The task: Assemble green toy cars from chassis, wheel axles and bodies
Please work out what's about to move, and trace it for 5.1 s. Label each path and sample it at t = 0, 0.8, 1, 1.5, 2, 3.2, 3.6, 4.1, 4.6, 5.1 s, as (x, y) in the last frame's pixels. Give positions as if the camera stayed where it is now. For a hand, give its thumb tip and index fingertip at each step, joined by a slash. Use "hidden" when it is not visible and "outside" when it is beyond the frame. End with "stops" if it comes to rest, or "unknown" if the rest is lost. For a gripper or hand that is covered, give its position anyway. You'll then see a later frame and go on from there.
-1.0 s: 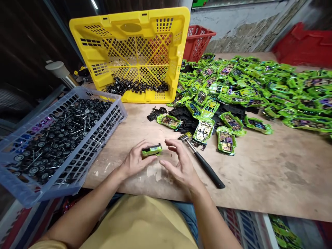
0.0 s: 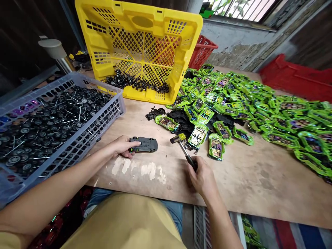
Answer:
green toy car: (143, 145) (142, 143) (143, 143) (142, 144) (147, 149) (149, 151) (188, 160) (268, 183) (253, 177) (253, 177)
small hammer with black handle: (189, 158) (166, 152) (184, 144) (185, 152) (162, 143) (170, 138) (170, 151) stops
wheel axle with black wheels: hidden hidden hidden hidden hidden hidden hidden hidden (178, 149) (150, 161)
left hand: (142, 143)/(138, 147) (142, 143)/(138, 145) (142, 143)/(138, 145) (143, 143)/(139, 145) (144, 150)/(139, 140) (154, 156)/(150, 162) (178, 168)/(179, 162) (185, 149)/(185, 148) (178, 151)/(178, 148) (157, 115)/(158, 111)
right hand: (187, 162)/(188, 161) (173, 156)/(172, 140) (175, 157)/(173, 141) (173, 164)/(174, 145) (156, 152)/(163, 136) (165, 148)/(167, 135) (189, 168)/(194, 150) (229, 164)/(237, 158) (185, 150)/(180, 143) (149, 161)/(151, 158)

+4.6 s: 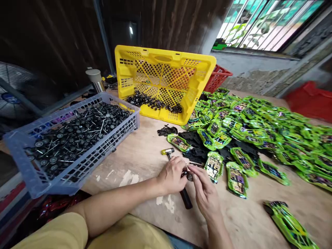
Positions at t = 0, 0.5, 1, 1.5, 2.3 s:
black car chassis: (167, 131) (172, 131) (156, 130) (154, 144) (152, 151)
wheel axle with black wheels: (189, 174) (158, 182) (149, 189) (184, 196) (161, 162)
left hand: (189, 176)/(189, 172) (168, 134)/(170, 131) (160, 133)/(159, 132) (156, 144)/(154, 145) (157, 153)/(156, 150)
right hand: (197, 177)/(191, 167) (157, 181)/(159, 179) (169, 180)/(164, 174) (185, 189)/(183, 187) (161, 160)/(162, 156)

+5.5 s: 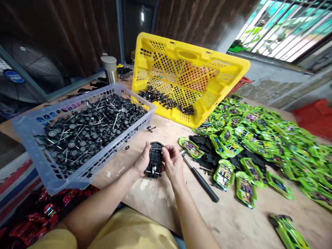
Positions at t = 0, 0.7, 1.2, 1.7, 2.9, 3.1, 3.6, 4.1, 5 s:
black car chassis: (155, 160) (157, 158) (159, 157) (171, 160) (179, 178) (181, 176) hidden hidden hidden
green car body: (191, 147) (192, 145) (179, 171) (176, 167) (179, 174) (181, 173) (180, 179) (182, 170) (186, 177)
wheel axle with black wheels: (154, 171) (157, 170) (161, 167) hidden hidden hidden hidden hidden hidden
left hand: (149, 140)/(166, 151) (151, 139)/(165, 146) (155, 142)/(163, 143) (169, 153)/(172, 148) (182, 169)/(183, 167) (185, 171)/(184, 165) (181, 168)/(179, 161) (187, 169)/(187, 164) (187, 181)/(188, 172)
right hand: (164, 147)/(164, 149) (200, 154)/(199, 153) (180, 175)/(183, 166) (177, 172)/(178, 157) (194, 157)/(186, 164) (199, 156)/(189, 164) (175, 145)/(174, 155) (205, 151)/(190, 161) (214, 166)/(199, 174)

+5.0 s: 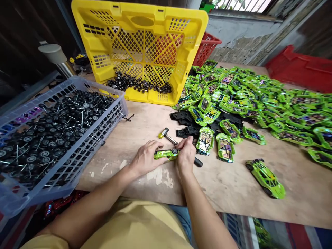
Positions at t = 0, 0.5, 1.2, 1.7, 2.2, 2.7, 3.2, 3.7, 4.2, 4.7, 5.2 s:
black car chassis: hidden (165, 162) (144, 162) (153, 156) (154, 160) (155, 151) hidden hidden hidden hidden hidden
green car body: (166, 154) (165, 159) (145, 167) (153, 151) (154, 156) (156, 148) (162, 154) (163, 153) (165, 153) (161, 153) (154, 147)
left hand: (167, 157)/(166, 149) (164, 158)/(164, 157) (153, 154)/(153, 141) (149, 160)/(153, 149) (152, 160)/(156, 156) (153, 154)/(152, 143) (160, 160)/(160, 149) (166, 158)/(166, 156) (169, 161)/(166, 148) (160, 157)/(162, 148) (150, 145)/(156, 141)
right hand: (188, 136)/(177, 148) (165, 160)/(168, 158) (162, 160)/(163, 151) (160, 158)/(159, 148) (157, 161)/(155, 155) (159, 153)/(159, 148) (175, 137)/(167, 141) (173, 130)/(167, 144) (191, 133)/(169, 144) (189, 133)/(169, 141) (156, 160)/(158, 145)

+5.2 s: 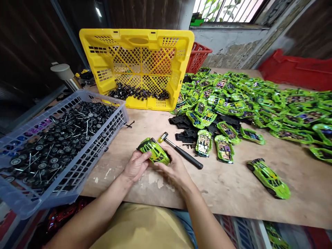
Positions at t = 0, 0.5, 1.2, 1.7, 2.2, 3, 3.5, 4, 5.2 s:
small hammer with black handle: (182, 151) (182, 151) (188, 165) (176, 152) (160, 164) (179, 149) (165, 153) (177, 152) (177, 152)
black car chassis: hidden (152, 155) (144, 152) (144, 151) (143, 152) (155, 157) (157, 157) (174, 151) hidden
green car body: (154, 151) (153, 161) hidden hidden hidden hidden hidden (170, 138) hidden
left hand: (149, 148)/(155, 145) (141, 147)/(153, 161) (143, 149)/(140, 152) (141, 149)/(139, 152) (141, 149)/(138, 152) (160, 160)/(159, 171) (162, 162)/(157, 172) (179, 163)/(175, 164) (87, 124)/(87, 123)
right hand: (156, 163)/(158, 148) (164, 160)/(155, 155) (183, 171)/(180, 156) (173, 158)/(171, 147) (165, 166)/(162, 152) (176, 155)/(177, 142) (168, 159)/(164, 142) (181, 150)/(184, 137) (185, 139)/(185, 137)

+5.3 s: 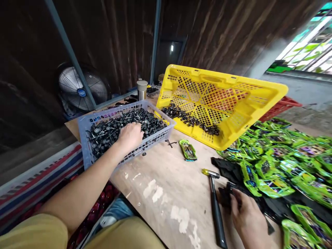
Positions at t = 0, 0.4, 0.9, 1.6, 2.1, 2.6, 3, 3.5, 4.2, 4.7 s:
black car chassis: (228, 196) (229, 201) (271, 209) (210, 198) (202, 197) (203, 209) (206, 202) (202, 199) (195, 184) (197, 188)
wheel axle with black wheels: hidden hidden hidden (211, 160) (212, 227) (213, 229) (214, 230) (215, 232) (204, 203) (210, 203)
left hand: (141, 131)/(139, 131) (197, 137)/(195, 136) (196, 130)/(194, 126) (209, 158)/(205, 159) (204, 198)/(204, 182) (211, 198)/(203, 194) (209, 187)/(198, 186) (206, 201)/(200, 201) (198, 192)/(196, 186) (208, 198)/(201, 188)
right hand: (231, 193)/(230, 188) (236, 197)/(232, 194) (272, 209)/(269, 205) (219, 200)/(233, 187) (220, 227)/(222, 218) (209, 203)/(204, 198) (204, 227)/(208, 206) (205, 225)/(201, 209) (206, 204)/(207, 200) (206, 203)/(215, 195)

